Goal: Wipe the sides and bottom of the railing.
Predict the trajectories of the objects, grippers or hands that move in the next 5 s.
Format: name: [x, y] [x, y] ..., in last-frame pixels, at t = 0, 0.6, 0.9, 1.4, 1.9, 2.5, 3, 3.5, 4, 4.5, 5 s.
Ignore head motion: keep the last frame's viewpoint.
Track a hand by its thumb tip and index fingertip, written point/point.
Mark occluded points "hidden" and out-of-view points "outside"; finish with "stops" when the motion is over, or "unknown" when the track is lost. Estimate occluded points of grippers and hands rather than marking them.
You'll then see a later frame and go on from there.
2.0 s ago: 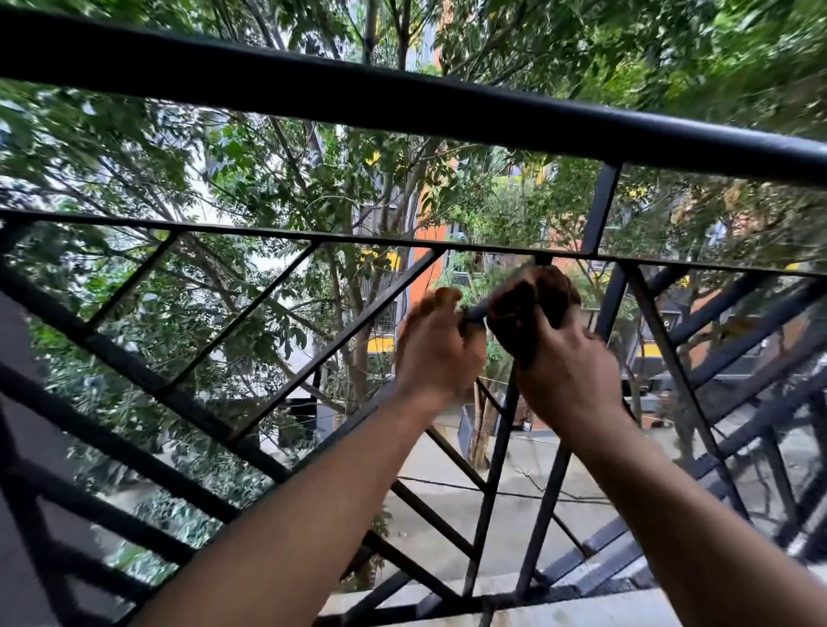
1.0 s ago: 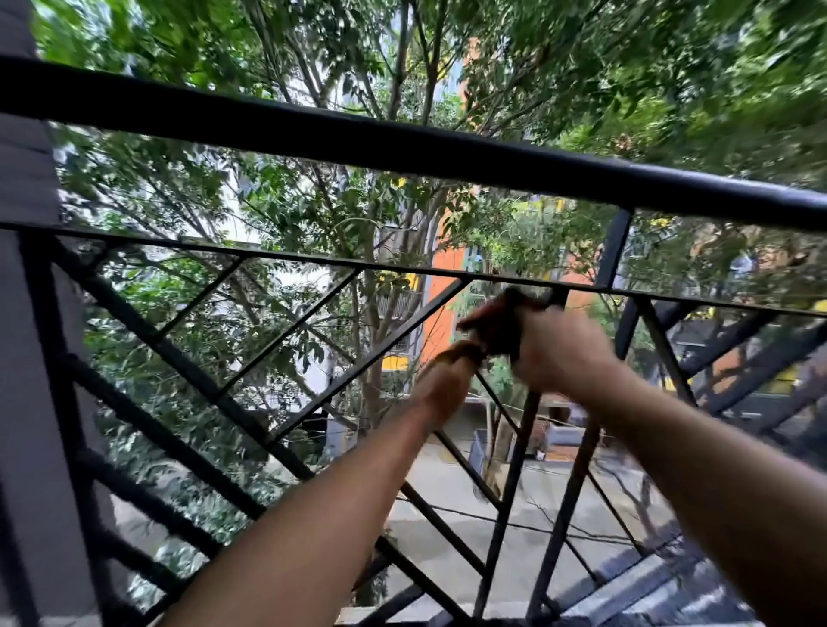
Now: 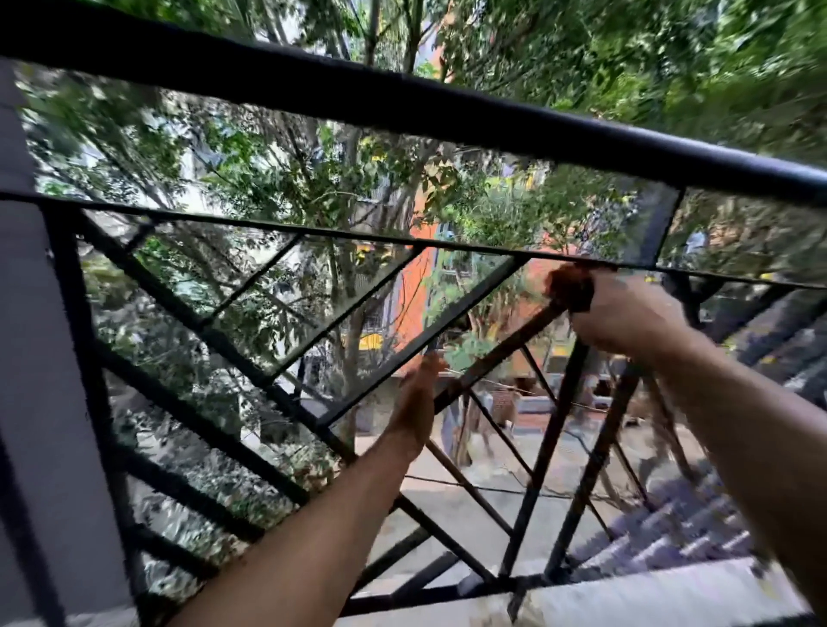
dark reddish-brown cleaning cloth: [570, 288] [453, 391] [389, 435] [329, 444] [349, 453] [337, 455] [455, 295] [431, 331] [413, 344] [406, 356] [316, 417]
left hand: [433, 349]/[449, 361] [391, 415]/[405, 401] [298, 407]/[309, 415] [302, 384]/[339, 406] [295, 390]/[337, 401] [304, 385]/[330, 393] [349, 391]/[351, 411] [401, 367]/[403, 357] [392, 376]/[401, 364] [368, 351]/[380, 346] [270, 397]/[286, 405]
right hand: [577, 324]/[585, 312] [438, 428]/[444, 378] [413, 461]/[407, 425] [311, 453]/[308, 441] [338, 471]/[338, 464] [317, 473]/[309, 460] [463, 340]/[444, 271] [455, 346]/[438, 320] [429, 367]/[409, 341] [428, 365]/[405, 331] [310, 438]/[294, 406]

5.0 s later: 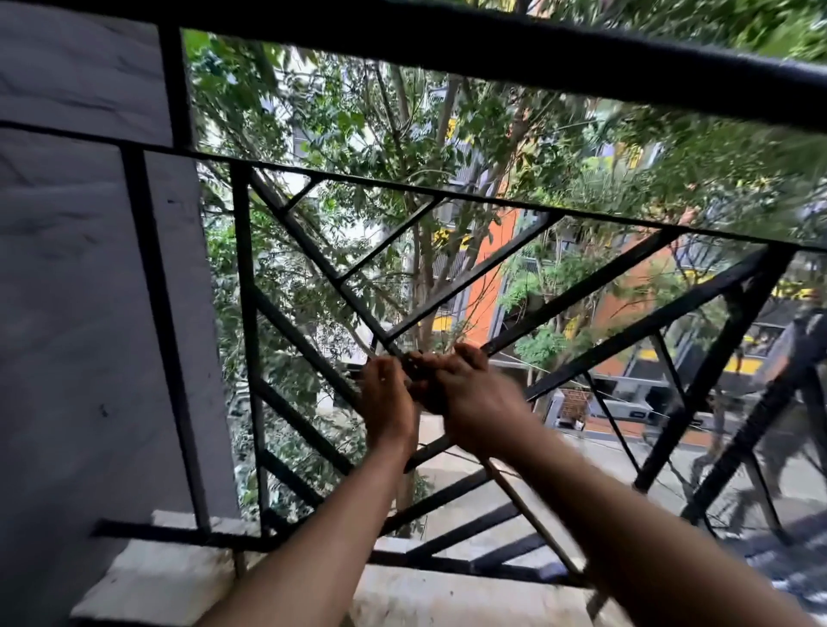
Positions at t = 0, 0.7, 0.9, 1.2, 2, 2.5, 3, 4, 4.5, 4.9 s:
dark reddish-brown cleaning cloth: [433, 379] [403, 367] [399, 358] [406, 359] [402, 365] [400, 366] [463, 270] [397, 318] [376, 323] [344, 304]
left hand: [390, 355]/[401, 365] [375, 343]/[404, 352] [370, 327]/[407, 344] [380, 324]/[407, 340] [386, 331]/[404, 342] [376, 337]/[403, 354] [377, 317]/[393, 331] [326, 293]/[370, 311] [294, 284]/[337, 296] [303, 278]/[361, 293]
right hand: [428, 397]/[411, 366] [391, 362]/[388, 350] [393, 404]/[392, 357] [408, 386]/[411, 343] [390, 350]/[386, 358] [377, 397]/[375, 370] [485, 303]/[467, 265] [378, 345]/[375, 343] [382, 354]/[373, 324] [350, 318]/[342, 295]

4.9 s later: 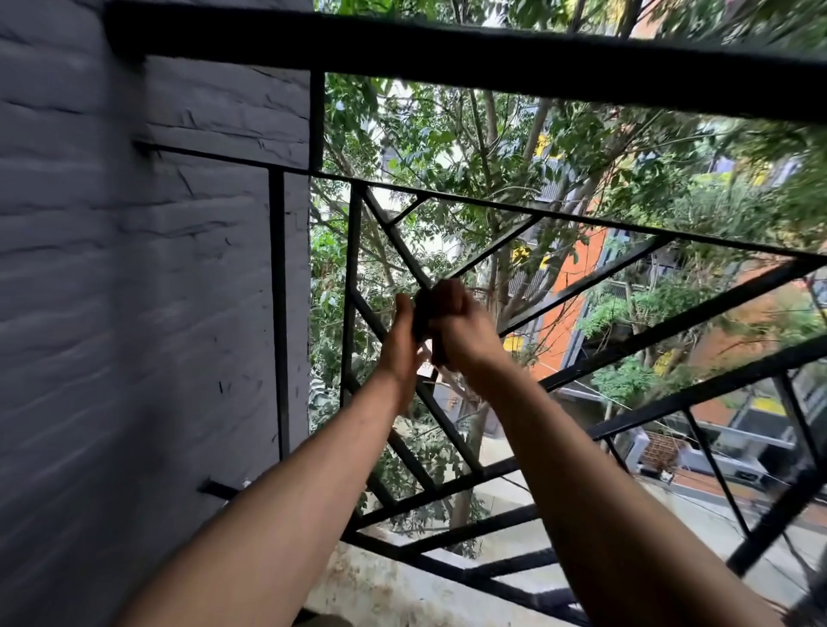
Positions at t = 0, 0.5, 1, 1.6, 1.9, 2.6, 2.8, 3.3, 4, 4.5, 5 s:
dark reddish-brown cleaning cloth: [437, 313] [454, 326] [479, 259] [388, 233] [416, 272] [365, 180] [401, 291] [356, 265] [494, 467] [478, 467] [419, 495]
left hand: [403, 286]/[451, 303] [394, 260]/[439, 299] [373, 247]/[420, 271] [363, 247]/[395, 250] [353, 234]/[387, 249] [317, 254]/[355, 277] [322, 273]/[349, 289] [304, 310]/[351, 312] [427, 379]/[364, 351] [433, 394]/[432, 405] [429, 404]/[419, 412]
right hand: [441, 326]/[435, 304] [438, 345]/[442, 318] [494, 273]/[476, 242] [387, 234]/[384, 223] [433, 283]/[428, 266] [363, 244]/[365, 175] [397, 352]/[399, 297] [337, 278]/[343, 249] [511, 491]/[510, 455] [446, 501]/[470, 446] [441, 542]/[431, 506]

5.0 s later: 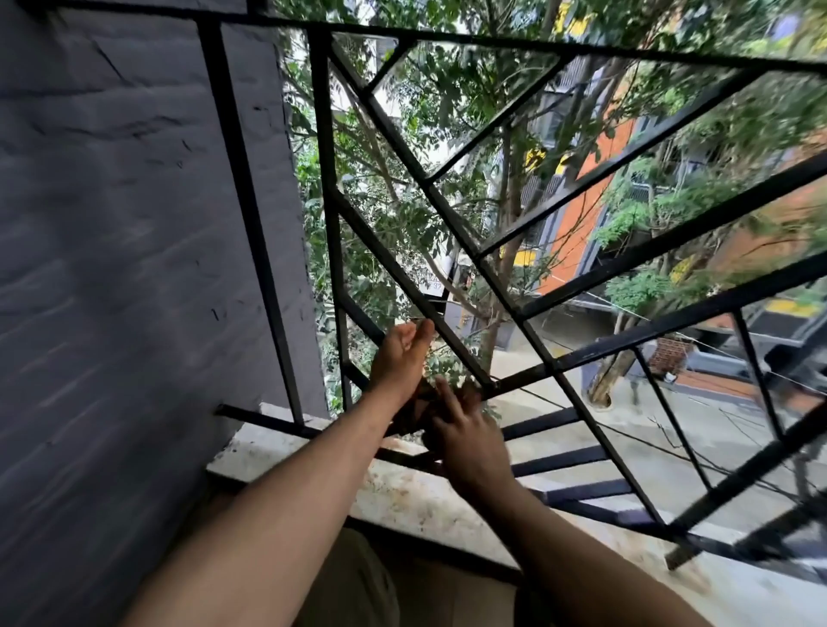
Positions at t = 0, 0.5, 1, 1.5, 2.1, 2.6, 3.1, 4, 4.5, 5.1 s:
dark reddish-brown cleaning cloth: [426, 411] [456, 417] [477, 456] [509, 388] [487, 436] [460, 471] [456, 471] [596, 522] [663, 532] [660, 537]
left hand: [432, 319]/[422, 329] [425, 320]/[427, 337] [483, 369]/[477, 391] [475, 374]/[471, 389] [444, 417]/[451, 432] [428, 457]/[422, 444] [437, 462]/[425, 446] [562, 503]/[574, 460] [626, 509]/[635, 473] [679, 496]/[662, 486]
right hand: [451, 454]/[439, 422] [465, 461]/[454, 409] [472, 476]/[472, 454] [500, 410]/[516, 389] [471, 465]/[492, 433] [467, 511]/[460, 487] [428, 484]/[441, 472] [640, 550]/[621, 515] [655, 561]/[648, 495] [640, 514]/[639, 490]

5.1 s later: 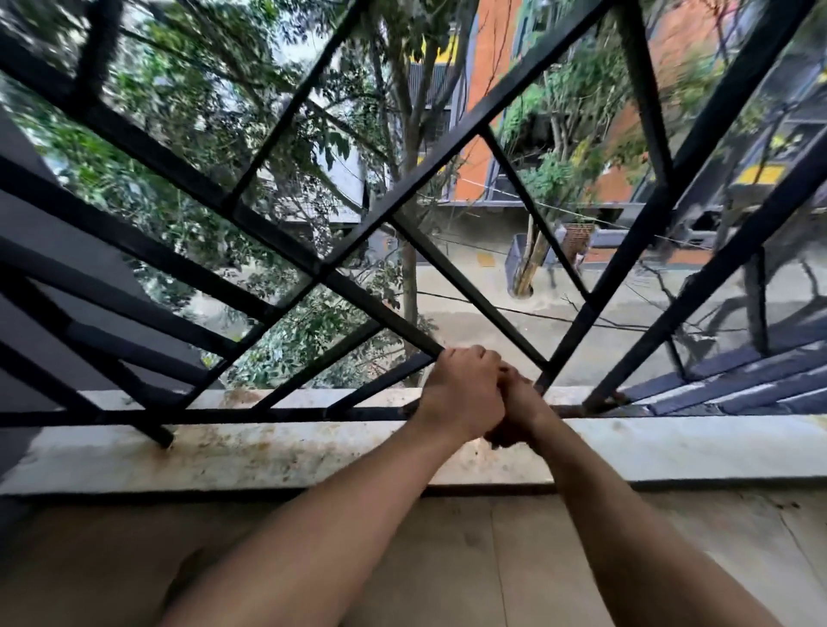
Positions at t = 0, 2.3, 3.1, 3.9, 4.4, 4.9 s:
dark reddish-brown cleaning cloth: [504, 420] [417, 393] [654, 264] outside [769, 36] [587, 274]
left hand: [500, 380]/[492, 372] [479, 339]/[428, 324] [633, 243]/[585, 257] [674, 86]/[621, 121] [644, 133]/[624, 148] [515, 328]/[509, 309]
right hand: [483, 404]/[486, 378] [448, 388]/[453, 353] [593, 277]/[629, 218] outside [781, 77]/outside [595, 342]/[586, 283]

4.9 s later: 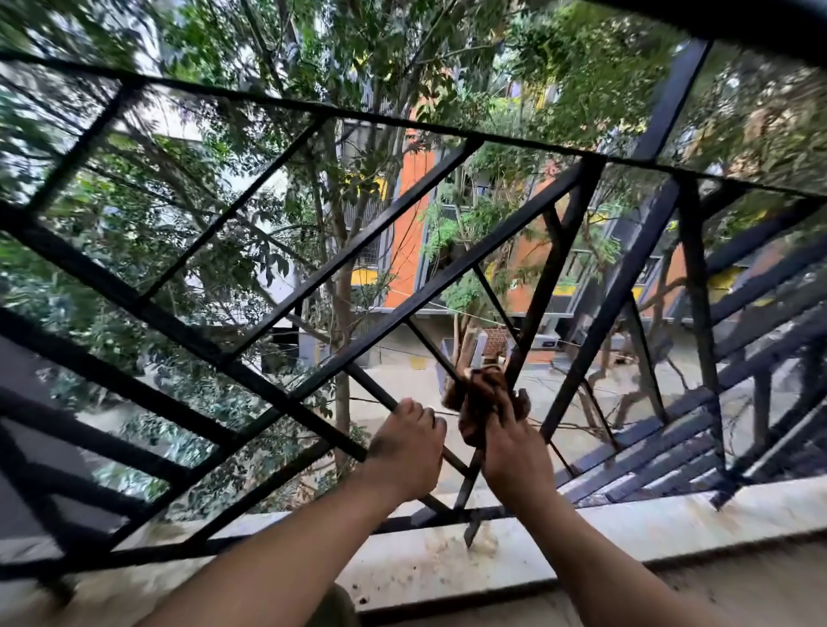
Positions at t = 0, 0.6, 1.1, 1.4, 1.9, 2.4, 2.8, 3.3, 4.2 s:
dark reddish-brown cleaning cloth: [483, 401] [476, 446] [465, 461] [444, 517] [445, 504] [462, 534] [485, 515] [496, 518] [527, 504]
left hand: [436, 445]/[432, 429] [413, 503]/[410, 487] [418, 482]/[416, 447] [389, 516]/[392, 484] [420, 488]/[410, 482] [424, 500]/[408, 485] [440, 524]/[442, 479] [453, 533]/[450, 488] [522, 470]/[517, 475]
right hand: [494, 453]/[483, 408] [466, 508]/[465, 434] [456, 490]/[456, 437] [439, 544]/[438, 484] [447, 516]/[440, 471] [457, 520]/[454, 525] [479, 539]/[467, 503] [509, 533]/[491, 505] [525, 523]/[508, 478]

